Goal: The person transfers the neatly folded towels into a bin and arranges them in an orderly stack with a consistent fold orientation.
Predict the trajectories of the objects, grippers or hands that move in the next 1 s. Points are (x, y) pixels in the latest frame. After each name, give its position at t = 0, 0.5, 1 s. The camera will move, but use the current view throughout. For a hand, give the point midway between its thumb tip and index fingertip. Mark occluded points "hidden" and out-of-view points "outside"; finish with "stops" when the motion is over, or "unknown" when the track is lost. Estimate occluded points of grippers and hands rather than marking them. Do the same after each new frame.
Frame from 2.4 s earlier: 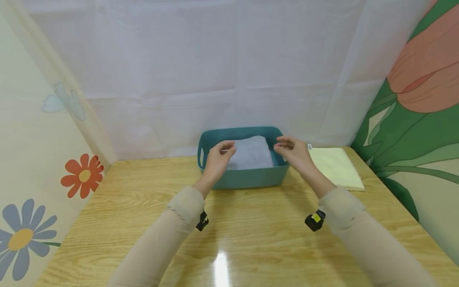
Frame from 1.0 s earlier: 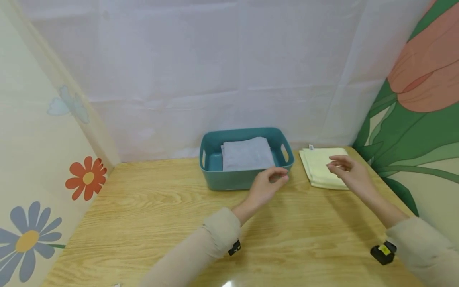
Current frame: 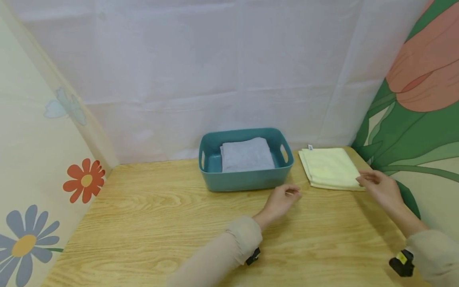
left hand: (305, 193) (307, 193) (314, 187)
right hand: (365, 174) (378, 181) (381, 181)

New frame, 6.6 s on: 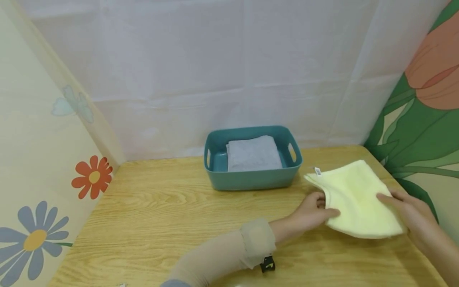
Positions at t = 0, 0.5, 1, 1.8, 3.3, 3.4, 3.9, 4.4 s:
folded pale yellow towel: (358, 201) (348, 207) (334, 212) (305, 216) (267, 212) (265, 210) (262, 200) (261, 190)
left hand: (344, 209) (331, 217) (314, 221) (285, 225) (245, 216) (244, 215) (240, 206) (241, 196)

